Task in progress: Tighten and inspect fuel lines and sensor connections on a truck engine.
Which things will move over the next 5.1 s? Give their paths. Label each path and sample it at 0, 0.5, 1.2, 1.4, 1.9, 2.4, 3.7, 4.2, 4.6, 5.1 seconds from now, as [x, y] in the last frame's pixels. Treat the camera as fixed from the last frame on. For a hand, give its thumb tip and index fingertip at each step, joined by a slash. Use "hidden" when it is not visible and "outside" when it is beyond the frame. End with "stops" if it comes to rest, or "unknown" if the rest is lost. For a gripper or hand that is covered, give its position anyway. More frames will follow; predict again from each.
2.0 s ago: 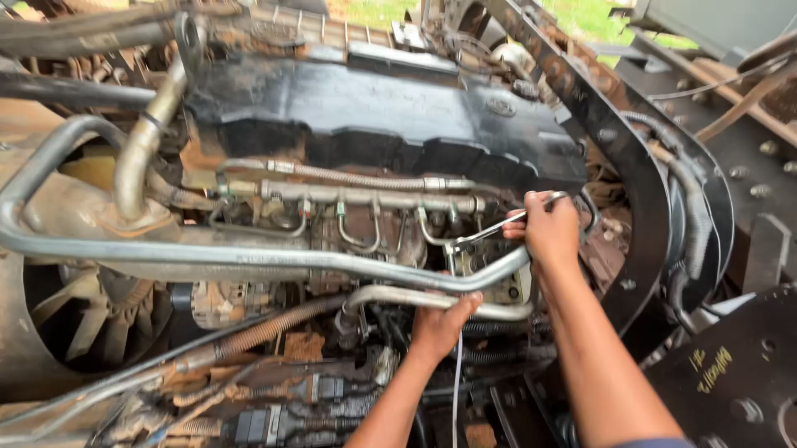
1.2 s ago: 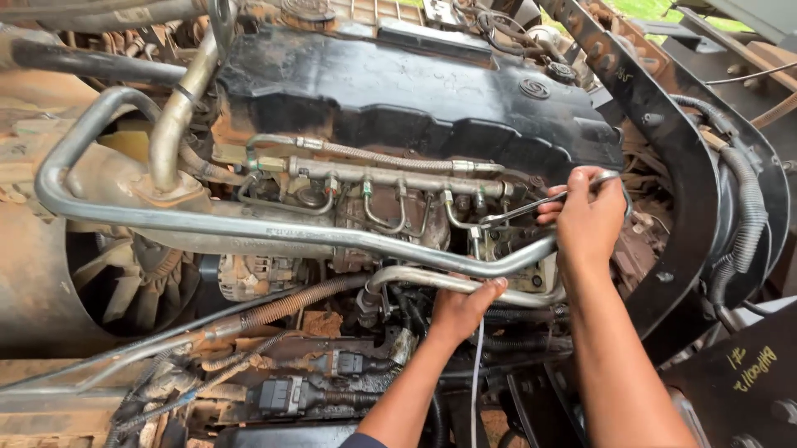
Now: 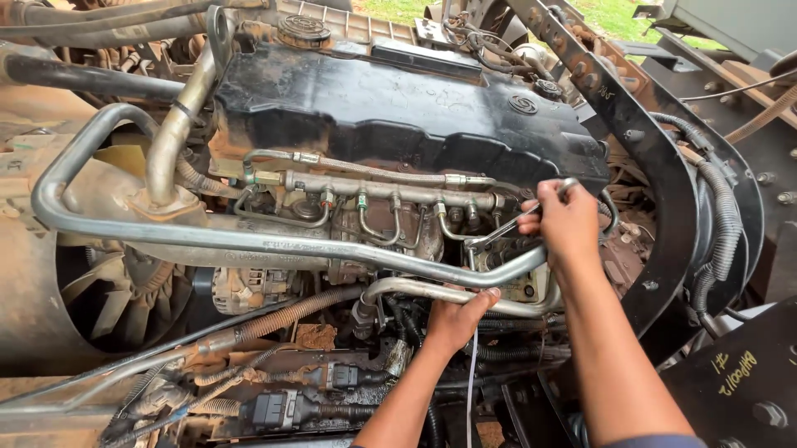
silver open-end wrench: [521, 218] [452, 219] [471, 220] [504, 203] [485, 207] [525, 209] [517, 220] [488, 211] [459, 220] outside
left hand: [494, 295]/[489, 292] [488, 294]/[483, 296] [488, 295]/[480, 297] [492, 294]/[492, 293] [492, 296]/[486, 295] [492, 295]/[484, 295] [491, 293]/[482, 293] [491, 297]/[484, 292] [485, 292]/[482, 293] [470, 314]/[447, 277]
right hand: [545, 183]/[539, 188] [441, 213]/[450, 191] [456, 197]/[463, 193] [511, 179]/[505, 175] [481, 189]/[493, 190] [549, 174]/[549, 180] [540, 189]/[537, 192] [478, 207]/[484, 199] [442, 215]/[446, 204] outside

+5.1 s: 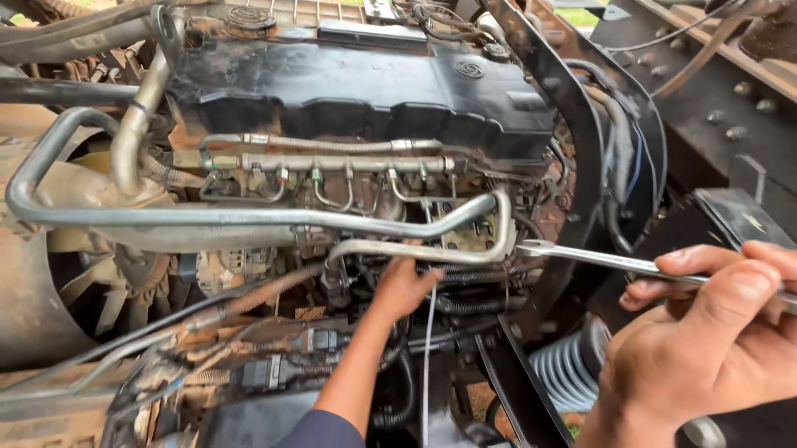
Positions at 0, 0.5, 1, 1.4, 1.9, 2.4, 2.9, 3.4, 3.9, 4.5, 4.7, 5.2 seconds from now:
silver open-end wrench: [654, 269] [650, 417] [542, 419] [522, 422] [513, 418] [513, 409] [517, 406] stops
left hand: [438, 271]/[416, 241] [454, 356]/[454, 318] [448, 365]/[447, 362] [405, 328]/[410, 296] [423, 314]/[415, 309] [417, 364]/[410, 307] [335, 278]/[324, 268] [352, 257]/[344, 263] [357, 237]/[353, 234] [342, 224]/[349, 226] [353, 222]/[352, 230] [357, 228]/[362, 232]
right hand: [755, 273]/[738, 254] [709, 429]/[724, 426] [572, 427]/[590, 407] [535, 422]/[541, 402] [515, 416]/[517, 403] [524, 409]/[527, 395] [531, 409]/[554, 384] [531, 409]/[550, 387] [535, 409]/[550, 388] [531, 403]/[548, 382] stops

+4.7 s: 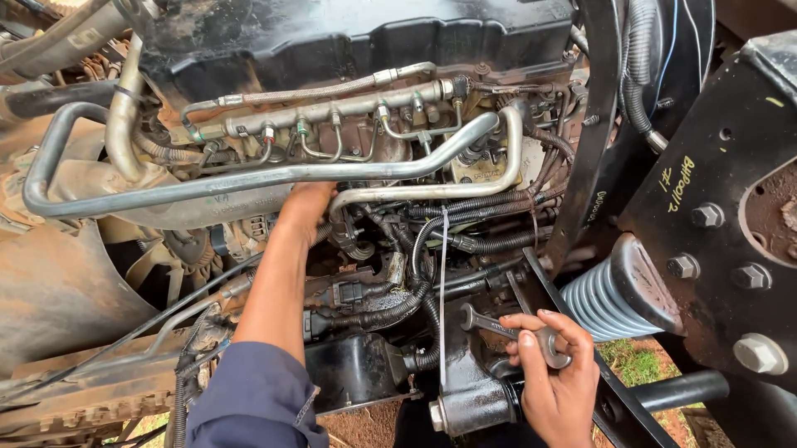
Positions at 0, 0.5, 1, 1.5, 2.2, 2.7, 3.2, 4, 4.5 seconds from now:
silver open-end wrench: [514, 333] [513, 339] [520, 341] [489, 272] [366, 156] [377, 154] [382, 161] [365, 169] [359, 170]
left hand: [339, 174]/[342, 183] [338, 179]/[348, 182] [325, 191]/[346, 196] [332, 217]/[327, 205] [326, 180]/[352, 197] [325, 183]/[349, 197] [328, 177]/[341, 208] [327, 180]/[347, 198] [334, 167]/[352, 179]
right hand: [527, 337]/[545, 313] [526, 340]/[544, 317] [532, 345]/[555, 325] [523, 278]/[556, 257] [371, 155]/[362, 141] [385, 149]/[381, 136] [394, 159]/[387, 151] [367, 178]/[354, 173] [369, 173]/[352, 173]

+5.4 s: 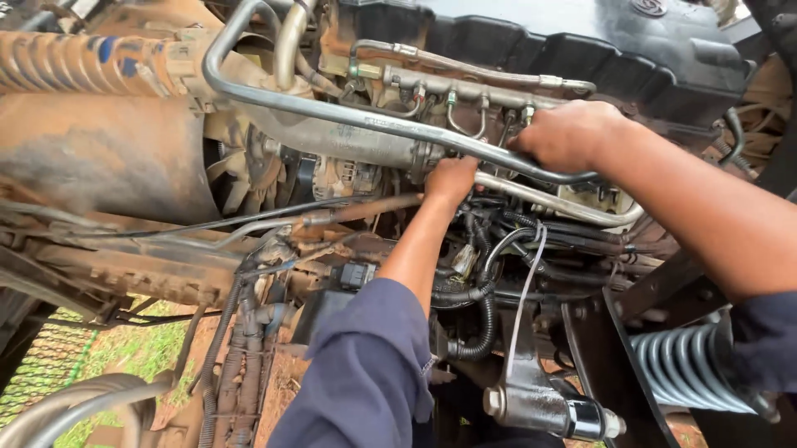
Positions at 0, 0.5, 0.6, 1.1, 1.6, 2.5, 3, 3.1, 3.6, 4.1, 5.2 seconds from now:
silver open-end wrench: hidden hidden hidden [528, 139] [525, 128] [512, 145] [512, 147] [513, 150] [533, 148] [554, 147] [593, 136]
left hand: [475, 149]/[477, 188] [460, 154]/[460, 177] [457, 155]/[457, 165] [467, 159]/[454, 170] [466, 156]/[460, 160] [444, 149]/[447, 177] [448, 156]/[458, 166] [445, 157]/[456, 168] [448, 157]/[460, 167] [475, 226]/[464, 236] [450, 197]/[430, 197]
right hand: [533, 149]/[537, 160] [536, 150]/[531, 161] [541, 145]/[514, 148] [537, 145]/[524, 134] [518, 137]/[517, 121] [521, 151]/[515, 150] [512, 152]/[513, 146] [507, 154]/[514, 147] [533, 156]/[522, 161] [536, 148]/[564, 152] [562, 120]/[577, 131]

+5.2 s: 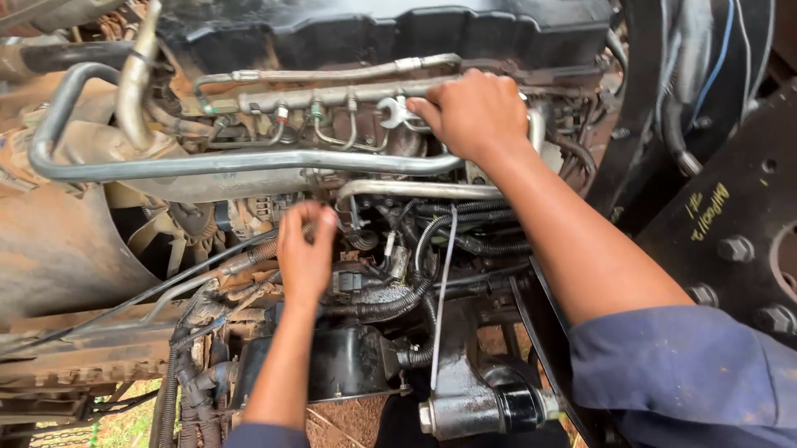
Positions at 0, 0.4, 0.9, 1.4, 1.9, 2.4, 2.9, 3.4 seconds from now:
silver open-end wrench: [442, 115] [448, 109] [469, 94] [521, 250] outside outside outside outside
left hand: [330, 212]/[319, 215] [337, 203]/[334, 200] [344, 223]/[340, 219] [341, 233]/[339, 223] [338, 238]/[330, 223] [346, 246]/[336, 233] [354, 239]/[342, 225] [351, 240]/[339, 224]
right hand: [407, 106]/[433, 112] [412, 103]/[438, 108] [460, 80]/[468, 84] [524, 220]/[506, 212] outside [365, 1]/outside [385, 215]/[386, 211] [367, 226]/[369, 228]

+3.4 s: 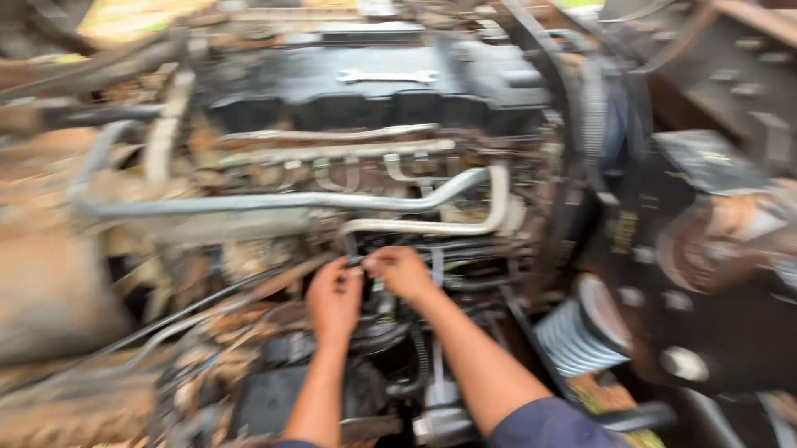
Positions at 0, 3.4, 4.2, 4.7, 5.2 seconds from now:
silver ring spanner: hidden hidden hidden [444, 297] [404, 276]
left hand: [356, 271]/[346, 259] [361, 256]/[353, 245] stops

